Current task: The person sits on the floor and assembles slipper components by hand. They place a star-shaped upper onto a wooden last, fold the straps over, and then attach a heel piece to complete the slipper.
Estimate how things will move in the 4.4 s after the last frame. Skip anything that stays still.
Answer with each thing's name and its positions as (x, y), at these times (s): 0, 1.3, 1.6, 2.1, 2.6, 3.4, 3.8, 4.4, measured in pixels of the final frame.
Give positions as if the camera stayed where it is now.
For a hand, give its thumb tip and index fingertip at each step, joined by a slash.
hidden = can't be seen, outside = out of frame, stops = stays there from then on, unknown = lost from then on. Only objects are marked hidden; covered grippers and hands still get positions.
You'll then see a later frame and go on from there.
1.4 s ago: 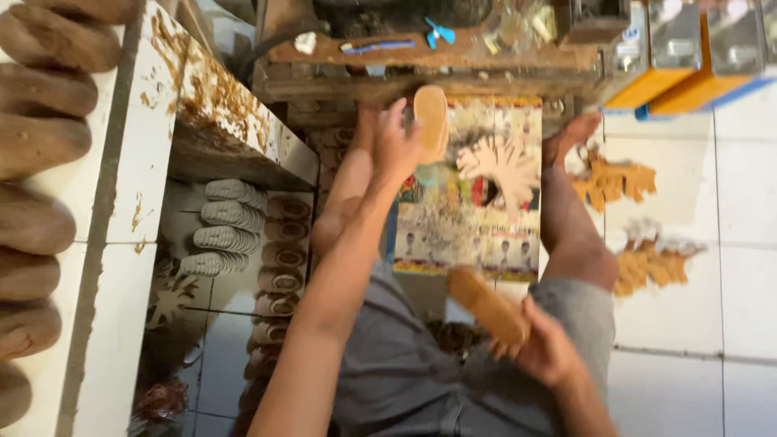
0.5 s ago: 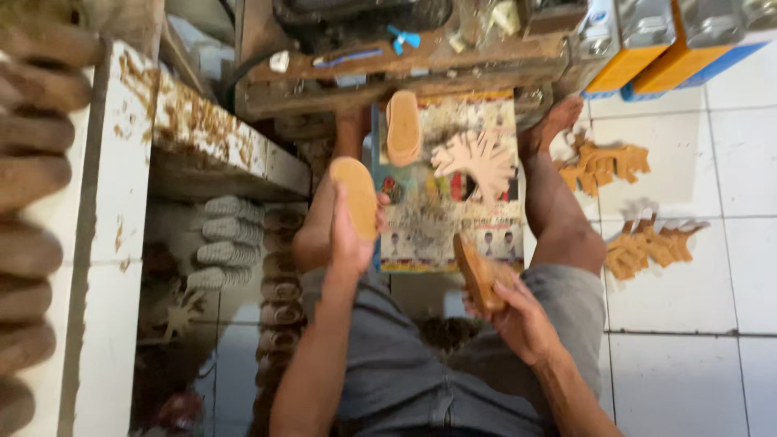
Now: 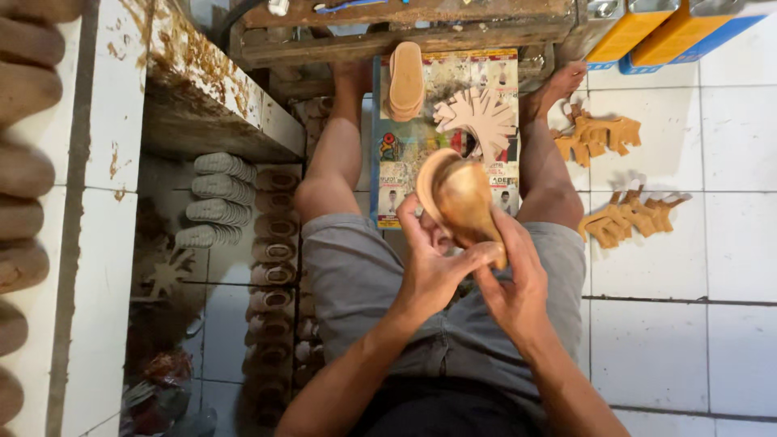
brown wooden shoe last: (466, 209) (496, 228) (489, 225) (422, 235) (469, 184) (504, 190) (506, 214) (471, 217)
tan oval insole: (431, 185) (478, 176) (474, 176) hidden hidden hidden (511, 160) hidden
beige star-shaped upper: (477, 118) (477, 118) (477, 118) (477, 118) (468, 114) (572, 194) (585, 223) (548, 218)
left hand: (490, 251)/(430, 187) (509, 295)/(469, 176) (503, 287)/(467, 179) (429, 244)/(405, 206) (474, 198)/(459, 156) (511, 236)/(483, 137) (522, 285)/(494, 160) (479, 254)/(441, 165)
right hand: (478, 261)/(501, 216) (502, 268)/(540, 238) (502, 263)/(530, 232) (463, 188)/(474, 168) (473, 143)/(481, 133) (507, 255)/(539, 215) (511, 262)/(545, 237) (504, 275)/(524, 240)

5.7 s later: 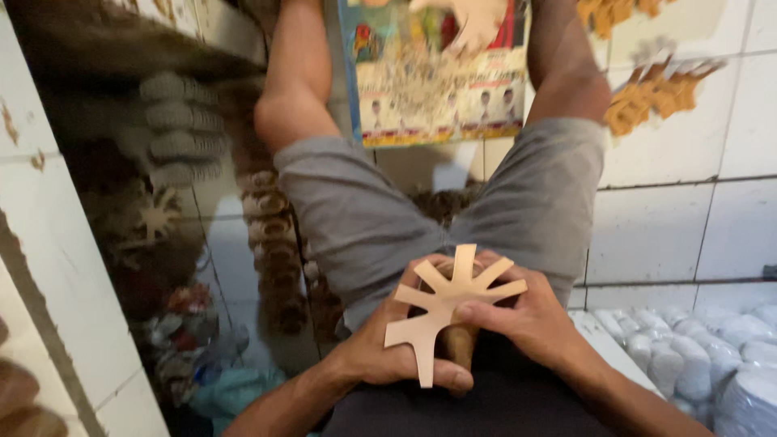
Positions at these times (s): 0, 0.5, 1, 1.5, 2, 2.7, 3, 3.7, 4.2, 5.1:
brown wooden shoe last: (458, 336) (451, 347) (451, 350) (450, 353) (452, 358) (449, 360) (442, 372) (450, 369) (450, 369) (434, 381)
beige star-shaped upper: (449, 301) (440, 309) (441, 312) (440, 314) (448, 313) (444, 311) (432, 327) (448, 319) (445, 319) (422, 338)
left hand: (457, 379)/(456, 267) (450, 383)/(446, 277) (451, 386)/(446, 278) (447, 396)/(446, 287) (443, 332)/(442, 294) (441, 333)/(437, 291) (424, 349)/(415, 301) (444, 342)/(439, 299) (445, 346)/(440, 295) (411, 357)/(401, 306)
right hand: (464, 309)/(456, 273) (455, 321)/(451, 282) (455, 323)/(450, 291) (453, 328)/(449, 299) (458, 335)/(454, 307) (457, 330)/(447, 300) (455, 347)/(440, 297) (460, 343)/(457, 318) (462, 336)/(456, 304) (451, 351)/(445, 330)

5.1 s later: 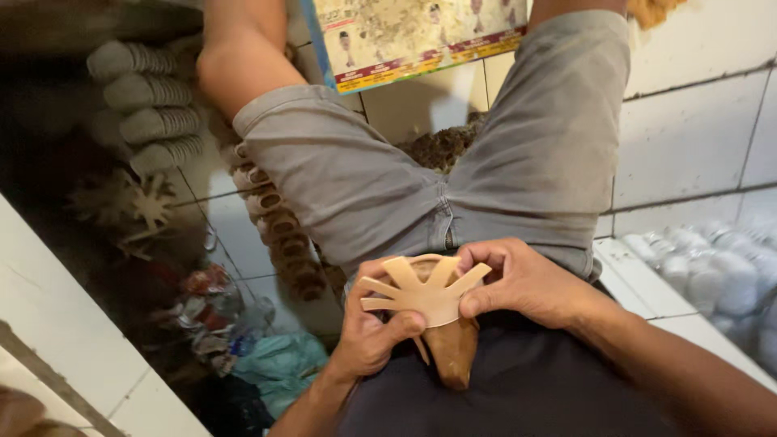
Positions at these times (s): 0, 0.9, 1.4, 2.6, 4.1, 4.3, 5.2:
brown wooden shoe last: (448, 340) (431, 348) (434, 357) (499, 335) (463, 283) (512, 323) (530, 328)
tan oval insole: (427, 259) (407, 273) (406, 291) (515, 246) hidden (522, 244) (529, 290)
beige star-shaped upper: (427, 300) (406, 313) (404, 329) (518, 290) (467, 223) (523, 283) (522, 334)
left hand: (419, 319)/(403, 264) (389, 328)/(375, 272) (390, 348)/(380, 276) (480, 305)/(468, 279) (421, 232)/(434, 224) (471, 275)/(478, 276) (497, 315)/(546, 189)
right hand: (464, 307)/(456, 283) (454, 296)/(449, 303) (440, 310)/(420, 293) (535, 304)/(512, 247) (494, 235)/(464, 191) (566, 273)/(518, 245) (576, 347)/(514, 284)

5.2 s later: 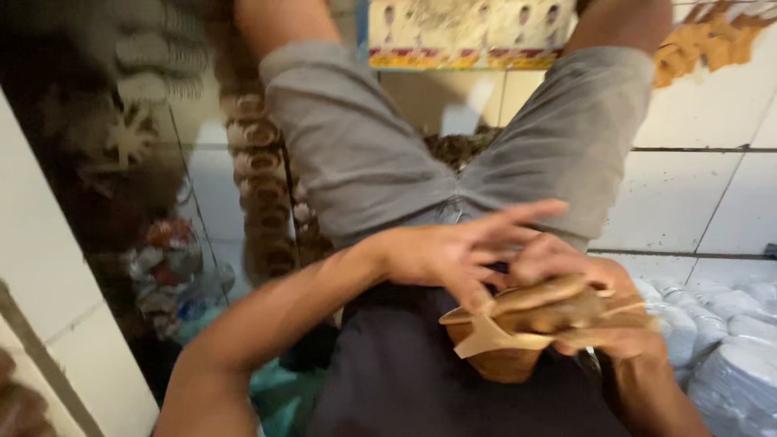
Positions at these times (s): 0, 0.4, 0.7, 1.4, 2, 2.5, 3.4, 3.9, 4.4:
brown wooden shoe last: (516, 334) (450, 319) (455, 322) (466, 335) (460, 341) (457, 341) (455, 335) (432, 329) (434, 338)
tan oval insole: (522, 297) (445, 234) (449, 241) (461, 271) (455, 275) (451, 276) (444, 276) (416, 260) (419, 271)
beige star-shaped upper: (510, 337) (462, 273) (467, 282) (482, 303) (478, 310) (472, 315) (463, 309) (419, 300) (424, 310)
left hand: (495, 312)/(563, 203) (453, 284)/(444, 232) (462, 285)/(454, 243) (474, 319)/(466, 270) (466, 324)/(463, 272) (462, 334)/(459, 277) (450, 325)/(444, 264) (397, 302)/(397, 256) (403, 316)/(405, 266)
right hand: (556, 360)/(509, 289) (464, 304)/(464, 195) (496, 262)/(490, 246) (477, 252)/(492, 261) (496, 267)/(496, 245) (508, 294)/(486, 276) (551, 281)/(479, 240) (455, 264)/(445, 257) (455, 270)/(452, 277)

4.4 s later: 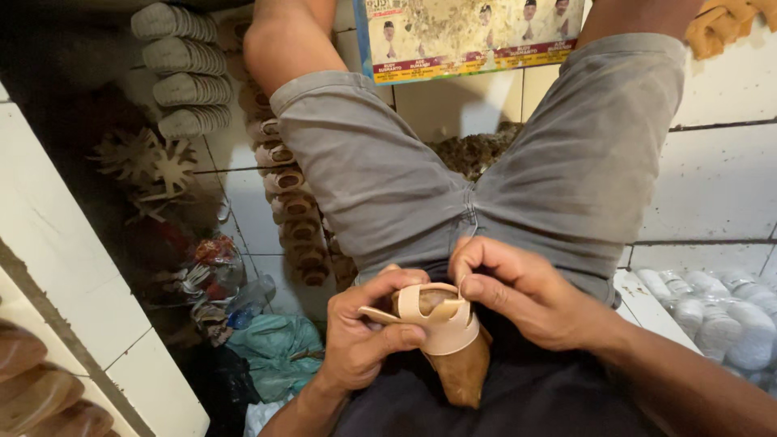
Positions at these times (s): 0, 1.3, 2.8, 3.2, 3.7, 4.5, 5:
brown wooden shoe last: (454, 357) (469, 359) (489, 354) (504, 358) (489, 361) (505, 335) (513, 177)
tan oval insole: (435, 288) (465, 288) (493, 283) (513, 297) hidden hidden (514, 167)
beige star-shaped upper: (442, 328) (465, 327) (488, 322) (503, 336) (484, 328) (493, 318) (518, 95)
left hand: (421, 335)/(421, 283) (459, 339)/(457, 284) (464, 293)/(471, 294) (484, 306)/(523, 215) (468, 291)/(471, 294) (486, 302)/(516, 278) (477, 96)/(510, 96)
right hand: (470, 286)/(468, 293) (493, 280)/(494, 284) (539, 318)/(524, 195) (558, 337)/(547, 211) (522, 330)/(512, 214) (513, 319)/(497, 237) (526, 171)/(482, 190)

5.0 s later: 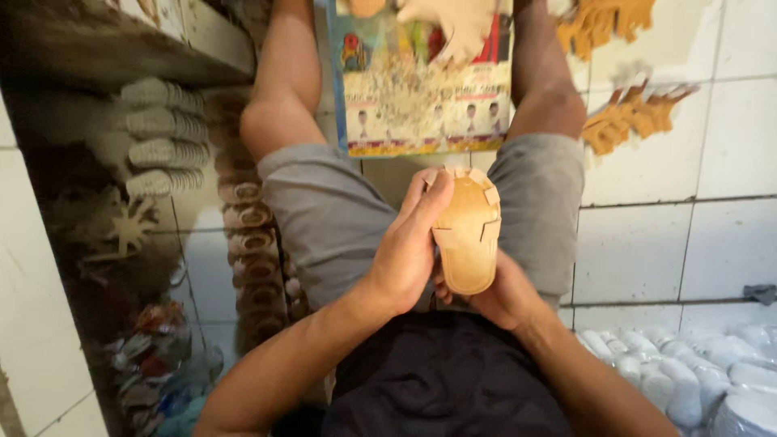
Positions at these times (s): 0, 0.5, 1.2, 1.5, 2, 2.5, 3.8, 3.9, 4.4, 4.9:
brown wooden shoe last: (466, 240) (481, 178) (410, 152) (403, 154) (384, 192) (378, 208) (425, 125) stops
tan oval insole: (466, 233) (488, 171) hidden hidden hidden hidden hidden hidden hidden hidden
beige star-shaped upper: (466, 177) (495, 100) (413, 124) (422, 131) (399, 171) (390, 191) (437, 106) stops
tan heel piece with straps: (617, 10) (617, 10) (617, 10) (617, 10) (617, 10) (643, 5) (465, 212) (460, 214) (456, 214) (501, 168)
left hand: (436, 176)/(460, 178) (466, 152)/(476, 83) (443, 151)/(416, 104) (425, 152)/(414, 126) (406, 190)/(387, 163) (375, 205)/(362, 188) (447, 228)/(451, 234) (445, 226)/(459, 230) (456, 232)/(466, 237) (442, 146)/(442, 127)
right hand: (476, 238)/(441, 253) (481, 187)/(450, 200) (448, 220)/(459, 182) (604, 159)/(609, 151) (594, 17)/(598, 26) outside (501, 238)/(506, 174) (491, 237)/(496, 173) (478, 237)/(480, 182) (498, 201)/(497, 192)

